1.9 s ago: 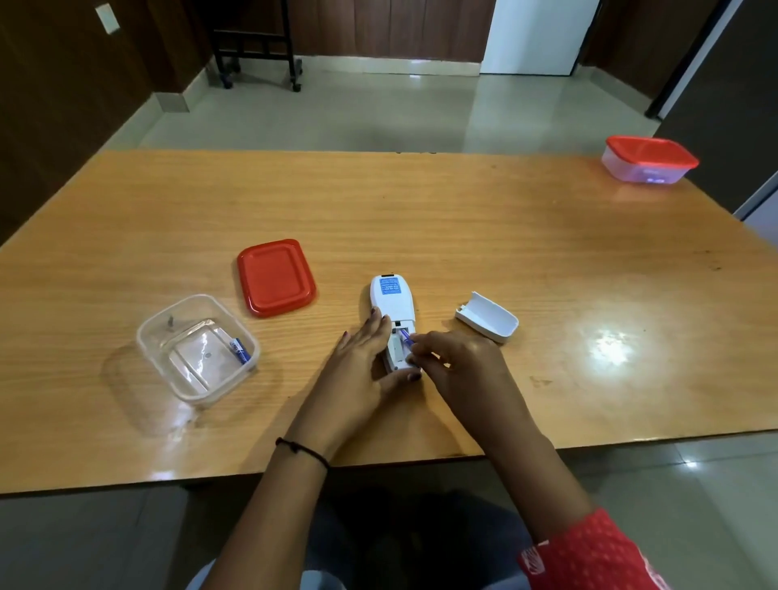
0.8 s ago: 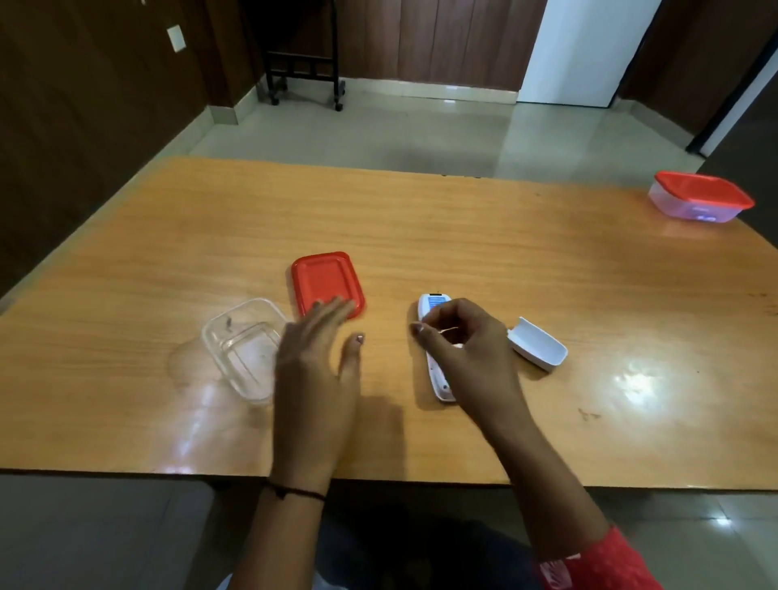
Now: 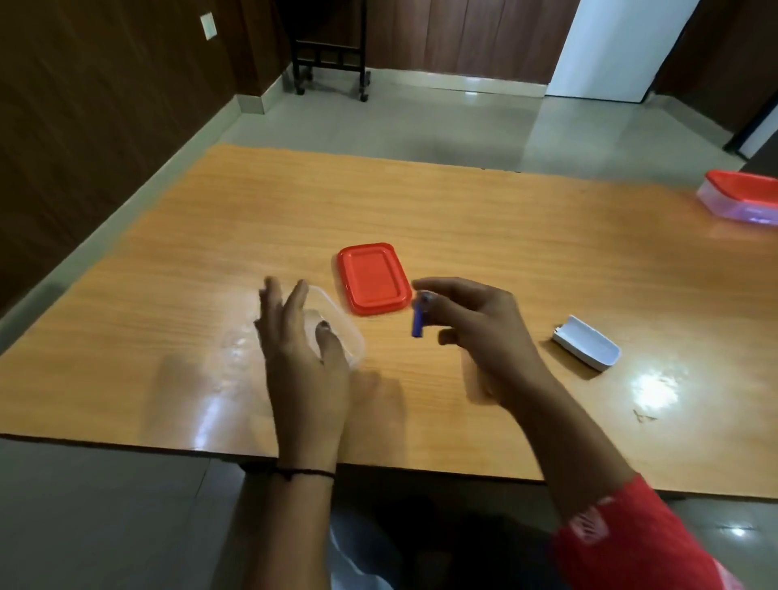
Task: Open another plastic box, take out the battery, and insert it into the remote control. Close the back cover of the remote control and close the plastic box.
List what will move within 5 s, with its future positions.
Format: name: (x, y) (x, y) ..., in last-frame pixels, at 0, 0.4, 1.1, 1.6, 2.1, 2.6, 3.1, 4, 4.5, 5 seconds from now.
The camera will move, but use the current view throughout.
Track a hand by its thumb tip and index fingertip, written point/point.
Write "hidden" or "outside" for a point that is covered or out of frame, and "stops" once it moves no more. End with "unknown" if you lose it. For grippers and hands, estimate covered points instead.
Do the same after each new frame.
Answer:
white remote control: (496, 341) (499, 338) (498, 331) (501, 338) (503, 341) (500, 320) (477, 334) (467, 317) (480, 316) (501, 322)
white battery cover: (587, 343) (587, 343) (587, 343) (568, 342) (577, 335) (528, 340) (547, 326) (475, 345) (483, 347) (498, 356)
blue battery: (511, 362) (511, 362) (511, 362) (511, 362) (513, 359) (500, 348) (489, 357) hidden hidden hidden
blue battery: (418, 316) (521, 348) (509, 355) (500, 359) (504, 355) (492, 346) (478, 357) hidden hidden hidden
left hand: (322, 323)/(306, 275) (531, 395)/(497, 312) (507, 381)/(491, 317) (520, 388)/(488, 312) (511, 360)/(486, 302) (498, 348)/(496, 309) (482, 325)/(490, 305) (451, 307)/(474, 304) (474, 315)/(484, 297) (493, 323)/(499, 308)
right hand: (426, 295)/(413, 284) (538, 335)/(537, 321) (512, 355)/(489, 363) (563, 338)/(549, 317) (564, 339)/(588, 313) (534, 334)/(521, 336) (534, 348)/(558, 297) (492, 376)/(477, 336) (512, 354)/(515, 310) (512, 361)/(507, 337)

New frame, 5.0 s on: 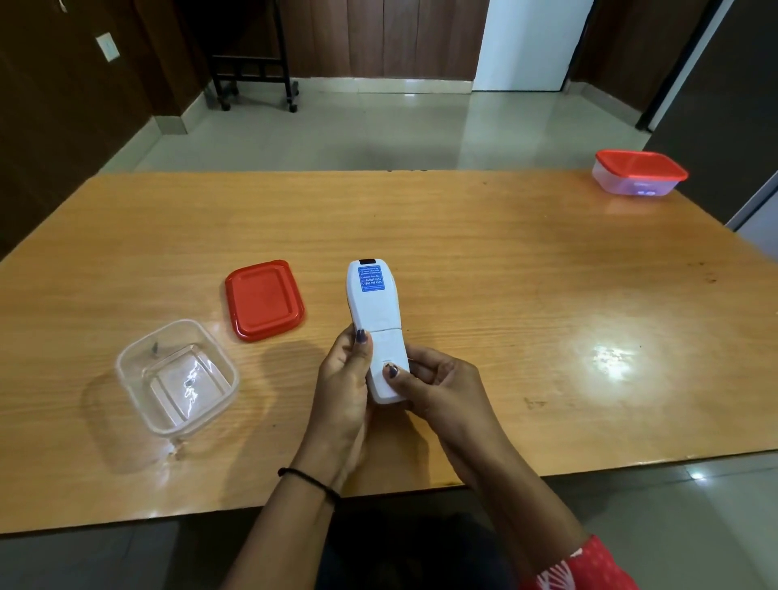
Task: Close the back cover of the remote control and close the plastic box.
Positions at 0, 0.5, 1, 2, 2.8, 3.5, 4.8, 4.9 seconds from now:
white remote control: (378, 330) (378, 329) (381, 320) (415, 305) (415, 296) stops
white battery cover: (388, 364) (388, 360) (391, 348) hidden hidden hidden hidden hidden
clear plastic box: (177, 378) (177, 378) (177, 378) (177, 378) (189, 375) (187, 393) (353, 346) (349, 353)
red plastic lid: (264, 299) (264, 299) (264, 299) (264, 299) (250, 287) (178, 369) (347, 334) (342, 346)
left hand: (369, 332)/(380, 315) (368, 331)/(380, 319) (372, 319)/(362, 294) (393, 323)/(398, 307) (111, 364)/(94, 333) (123, 361)/(135, 350) (285, 303)/(299, 287) (266, 302)/(308, 298)
right hand: (387, 370)/(387, 344) (385, 363)/(389, 348) (393, 360)/(393, 327) (403, 345)/(432, 296) (258, 309)/(293, 270) (152, 425)/(148, 394) (397, 312)/(388, 285) (392, 316)/(379, 285)

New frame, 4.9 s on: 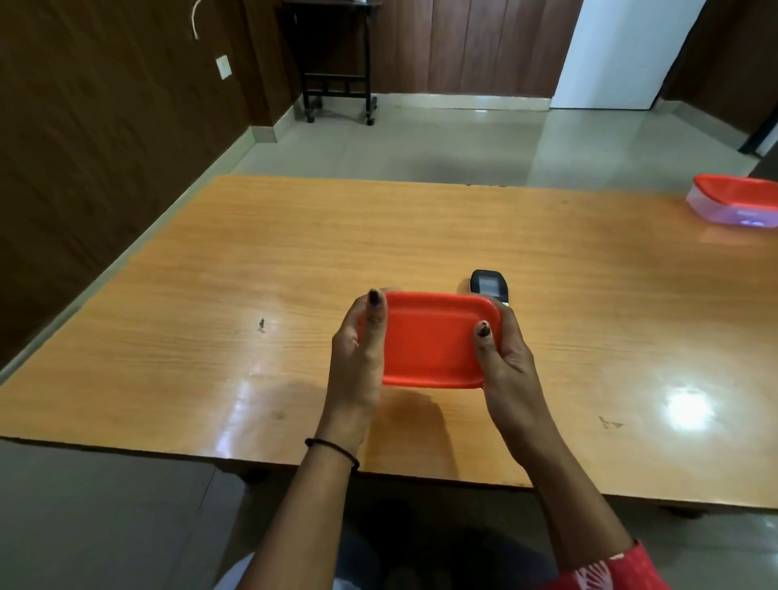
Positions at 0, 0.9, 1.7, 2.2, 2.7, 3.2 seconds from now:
clear plastic box: (434, 348) (408, 374) (89, 382) (94, 387) (65, 390) (65, 390)
red plastic lid: (434, 339) (406, 368) (70, 365) (78, 370) (57, 370) (57, 370)
left hand: (383, 292)/(407, 294) (352, 312)/(354, 307) outside outside (34, 378)/(43, 344) (456, 341)/(447, 317)
right hand: (483, 318)/(470, 289) (457, 322)/(434, 366) (88, 346)/(108, 340) (107, 355)/(120, 343) (220, 362)/(214, 339) (541, 338)/(542, 320)

